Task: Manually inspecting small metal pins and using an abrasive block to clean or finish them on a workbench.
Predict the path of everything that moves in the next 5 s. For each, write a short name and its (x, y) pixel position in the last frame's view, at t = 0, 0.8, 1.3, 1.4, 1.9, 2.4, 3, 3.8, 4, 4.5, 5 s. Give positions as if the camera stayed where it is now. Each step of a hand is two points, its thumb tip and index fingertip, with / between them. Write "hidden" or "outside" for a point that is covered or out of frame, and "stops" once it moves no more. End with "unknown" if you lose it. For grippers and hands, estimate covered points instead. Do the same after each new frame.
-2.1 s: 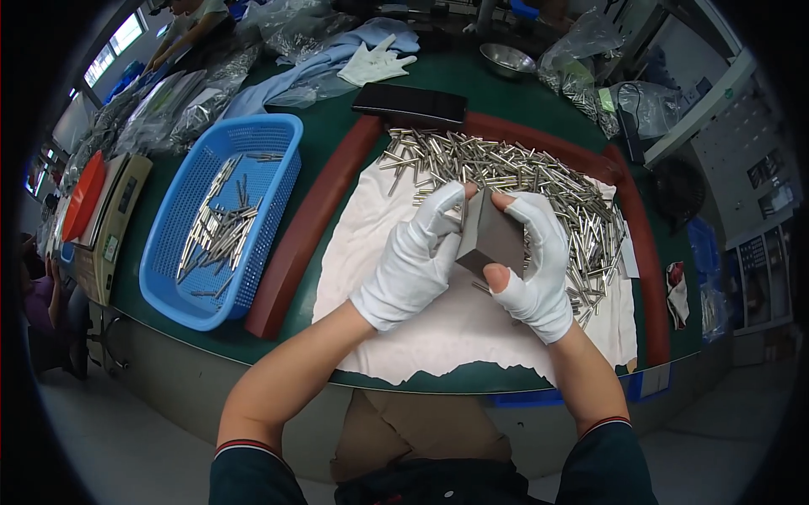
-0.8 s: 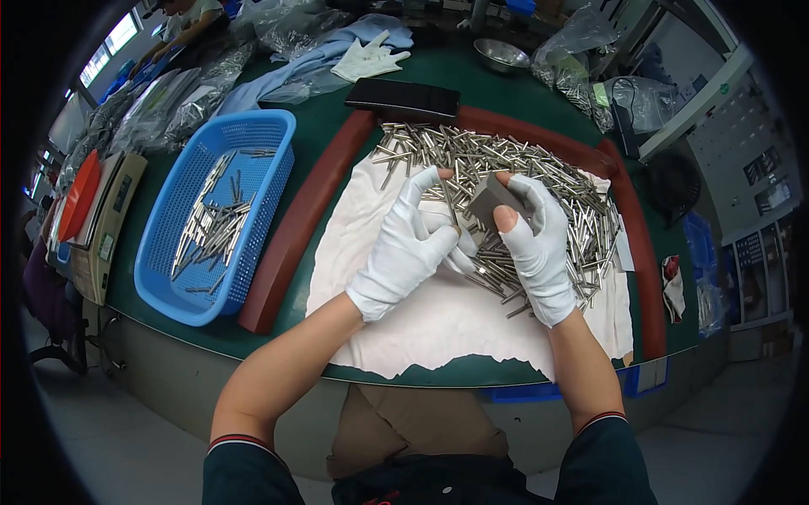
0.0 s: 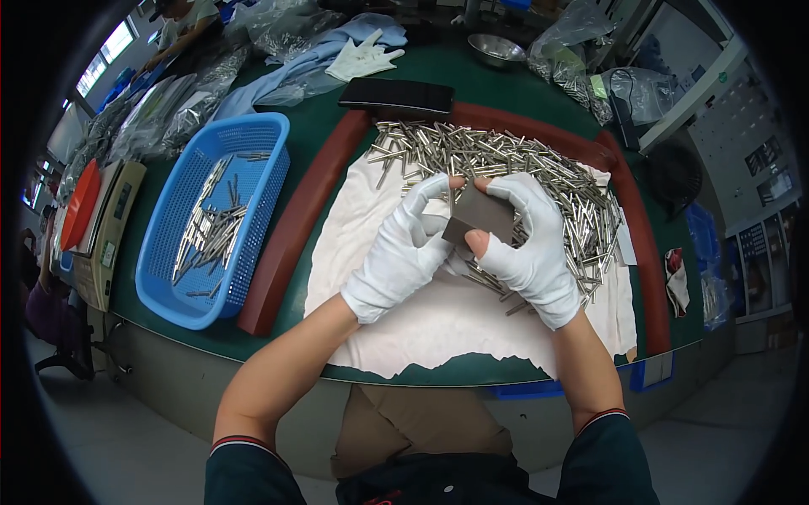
gray abrasive block: (479, 217) (479, 210) (469, 213) (478, 205) (493, 197) (497, 194) (502, 191) (505, 192) (506, 190) (492, 202) (472, 219)
small metal pin: (451, 203) (447, 196) (440, 197) (441, 204) (444, 206) (445, 205) (455, 210) (459, 228) (460, 210) (448, 217) (441, 219)
left hand: (451, 241)/(452, 178) (445, 235)/(439, 178) (444, 233)/(433, 178) (444, 234)/(432, 179) (446, 233)/(431, 176) (447, 228)/(431, 177) (459, 238)/(452, 182) (445, 244)/(457, 227) (439, 213)/(442, 209) (428, 187)/(428, 202) (440, 199)/(433, 211)
right hand: (465, 237)/(488, 190) (457, 226)/(488, 188) (452, 228)/(483, 190) (453, 225)/(485, 189) (474, 206)/(502, 179) (481, 199)/(504, 178) (489, 195)/(506, 177) (545, 183)/(487, 174) (546, 179)/(488, 171) (518, 192)/(483, 179) (454, 250)/(471, 196)

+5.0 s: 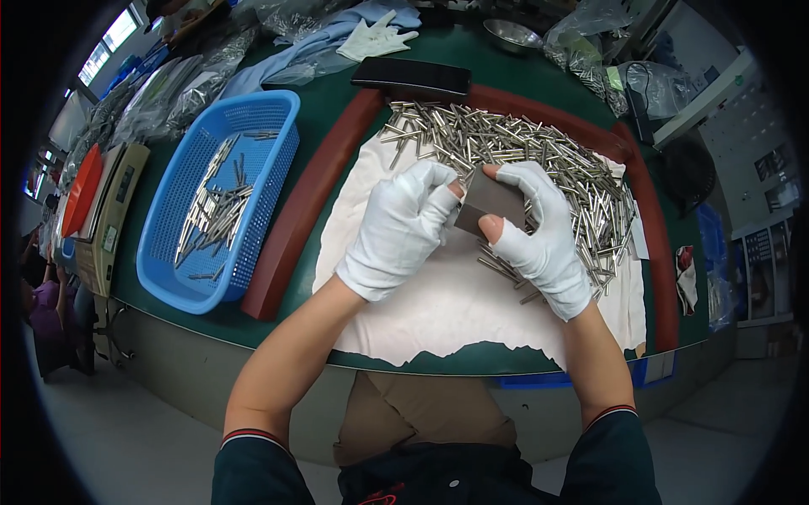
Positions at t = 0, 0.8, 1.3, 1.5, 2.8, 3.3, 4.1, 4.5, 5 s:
gray abrasive block: (490, 203) (498, 197) (503, 196) (493, 212) (520, 185) (516, 189) (525, 175) (528, 172) (520, 177)
small metal pin: (459, 202) (464, 219) (470, 221) (461, 210) (465, 219) (458, 207) (449, 190) stops
left hand: (459, 181)/(450, 193) (450, 177)/(449, 197) (452, 180)/(454, 198) (453, 182)/(456, 199) (449, 178)/(451, 197) (440, 169)/(448, 189) (435, 176)/(436, 165) (448, 195)/(444, 175) (463, 210)/(448, 170)
right hand: (472, 235)/(489, 180) (484, 211)/(503, 173) (487, 208)/(496, 182) (484, 214)/(493, 184) (506, 189)/(516, 164) (564, 167)/(517, 162) (567, 160)/(526, 153) (573, 160)/(531, 146) (558, 163)/(520, 157)

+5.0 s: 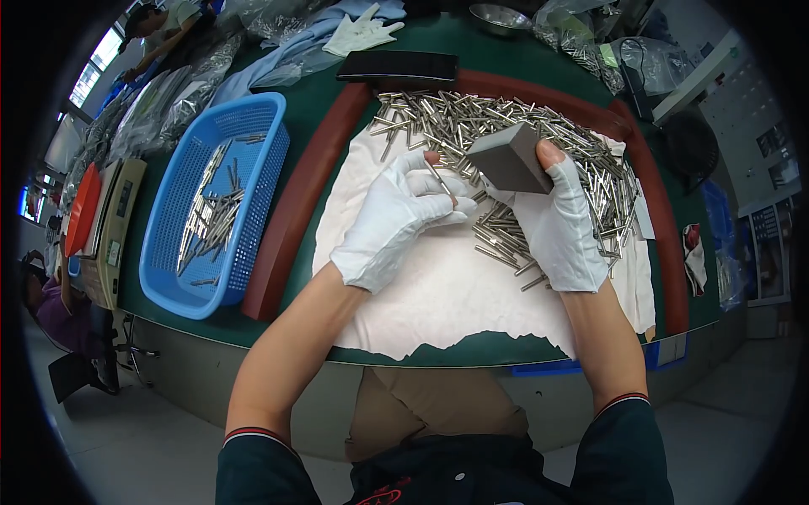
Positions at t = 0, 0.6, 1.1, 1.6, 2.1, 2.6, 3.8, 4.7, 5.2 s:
gray abrasive block: (509, 159) (494, 168) (489, 178) (489, 179) (500, 170) (488, 180) (502, 170) (523, 148) (565, 124)
small metal pin: (441, 182) (437, 173) (449, 175) (456, 177) (457, 176) (456, 171) (458, 178) (386, 143) hidden
left hand: (453, 197)/(437, 158) (447, 199)/(434, 148) (448, 204)/(446, 142) (444, 209)/(462, 147) (448, 216)/(465, 160) (449, 208)/(460, 147) (452, 210)/(462, 151) (379, 149)/(389, 173) (212, 161)/(200, 181)
right hand: (548, 142)/(509, 138) (499, 162)/(488, 145) (478, 184)/(485, 154) (472, 204)/(488, 153) (477, 191)/(498, 148) (470, 197)/(493, 155) (477, 186)/(504, 152) (490, 168)/(543, 118) (531, 130)/(580, 103)

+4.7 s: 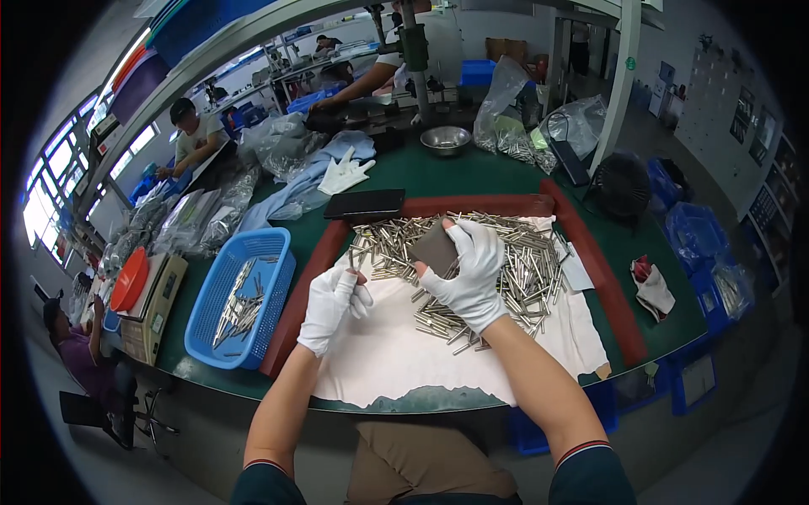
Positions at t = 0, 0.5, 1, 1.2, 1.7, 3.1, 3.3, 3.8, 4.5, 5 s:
gray abrasive block: (435, 249) (463, 222) (483, 213) (475, 220) (462, 227) (457, 236) (440, 248) (418, 273) (418, 280) (431, 262)
small metal pin: hidden hidden hidden hidden hidden (380, 271) (383, 271) (400, 276) (403, 283) (397, 275)
left hand: (346, 266)/(357, 281) (244, 271)/(235, 283) (296, 238)/(294, 228) (365, 255)/(370, 247) (385, 259)/(394, 255) (380, 280)/(384, 255) (388, 284)/(383, 254) (398, 298)/(396, 259) (399, 307)/(397, 262) (397, 295)/(396, 261)
right hand: (415, 268)/(444, 224) (438, 235)/(472, 202) (457, 222)/(493, 196) (454, 228)/(486, 200) (448, 239)/(472, 205) (440, 253)/(464, 212) (428, 264)/(448, 225) (405, 291)/(420, 254) (409, 295)/(422, 257) (417, 271)/(434, 247)

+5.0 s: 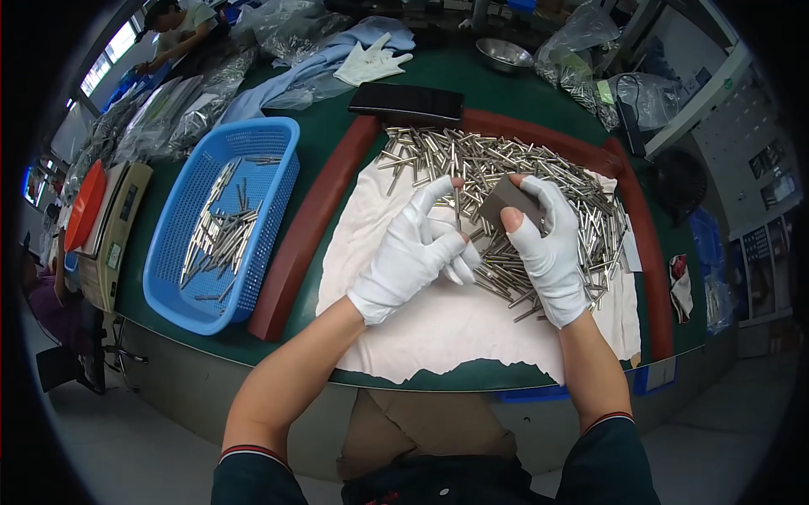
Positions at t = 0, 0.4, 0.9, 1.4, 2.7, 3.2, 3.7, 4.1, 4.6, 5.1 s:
gray abrasive block: (509, 205) (499, 211) (493, 212) (483, 218) (505, 205) (488, 222) (501, 214) (493, 219) (513, 202) (508, 203)
right hand: (495, 214)/(511, 184) (479, 225)/(506, 191) (472, 219)/(500, 193) (463, 232)/(488, 200) (484, 212)/(507, 191) (479, 226)/(490, 199) (478, 229)/(504, 198) (476, 233)/(499, 202) (496, 207)/(517, 186) (521, 195)/(497, 183)

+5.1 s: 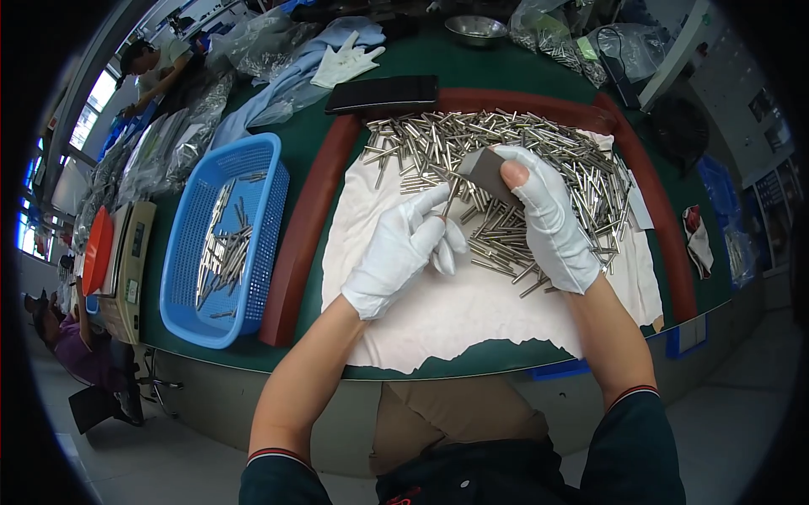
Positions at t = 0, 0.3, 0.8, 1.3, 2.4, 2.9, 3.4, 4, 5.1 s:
gray abrasive block: (489, 174) (492, 174) (512, 161) (507, 165) (474, 190) (492, 172) (465, 197) stops
small metal pin: (450, 199) (460, 202) (462, 202) (460, 202) (438, 212) (440, 216) (440, 219) (440, 220) (444, 224)
left hand: (439, 224)/(441, 187) (439, 220)/(453, 202) (436, 213)/(449, 205) (433, 212)/(449, 204) (412, 181)/(426, 198) (416, 181)/(428, 200) stops
right hand: (498, 163)/(477, 157) (510, 158)/(478, 163) (554, 143)/(508, 136) (546, 144)/(505, 143) (461, 208)/(473, 167) (471, 193)/(495, 151) (450, 221)/(469, 175) (451, 214)/(472, 179) (452, 215)/(470, 181)

